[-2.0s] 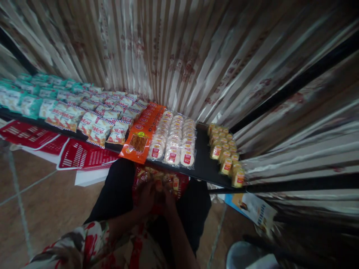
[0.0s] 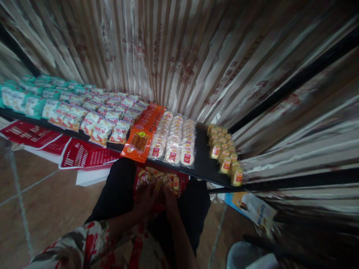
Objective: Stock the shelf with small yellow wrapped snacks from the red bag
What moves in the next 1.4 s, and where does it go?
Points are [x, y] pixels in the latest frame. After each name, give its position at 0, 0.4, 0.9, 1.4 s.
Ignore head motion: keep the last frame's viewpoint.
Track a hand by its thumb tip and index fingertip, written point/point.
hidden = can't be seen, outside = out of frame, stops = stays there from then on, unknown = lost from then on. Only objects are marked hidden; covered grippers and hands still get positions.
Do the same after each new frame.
small yellow wrapped snack: hidden [163, 186] [175, 183] [196, 178]
left hand: [158, 189]/[157, 186] [158, 195]/[158, 185] [169, 191]/[171, 183] [190, 184]/[193, 182]
right hand: [164, 186]/[159, 185] [160, 188]/[160, 187] [177, 187]/[176, 184] [195, 183]/[197, 180]

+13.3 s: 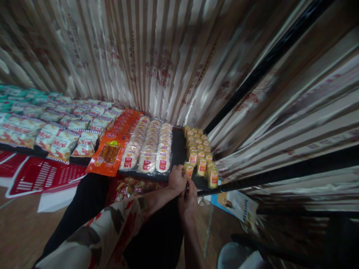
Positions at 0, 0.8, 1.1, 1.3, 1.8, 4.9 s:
small yellow wrapped snack: [188, 170] [193, 165] stops
left hand: [185, 175]/[185, 171] [189, 169]/[189, 166] stops
right hand: [185, 187]/[187, 178] [187, 181]/[190, 172] [185, 181]/[191, 172] [185, 181]/[192, 172] [186, 181]/[192, 171] [131, 198]/[131, 190]

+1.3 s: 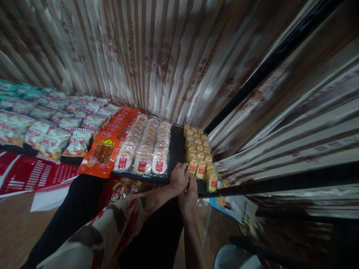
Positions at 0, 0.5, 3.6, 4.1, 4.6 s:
right hand: [183, 184]/[190, 173] [183, 184]/[190, 173] [126, 199]/[127, 190] unknown

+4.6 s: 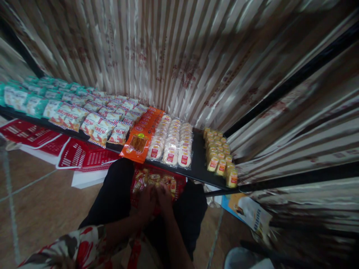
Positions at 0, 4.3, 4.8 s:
small yellow wrapped snack: hidden [200, 182] [215, 180]
right hand: [158, 185]/[158, 184] [197, 187]/[200, 182] [209, 184]/[216, 182]

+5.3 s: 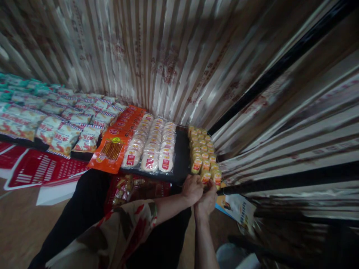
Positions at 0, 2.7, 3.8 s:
left hand: [200, 181]/[202, 180] [200, 184]/[205, 177] [195, 178]/[193, 165]
right hand: [200, 185]/[210, 180] [202, 187]/[209, 178] [210, 171]/[220, 167]

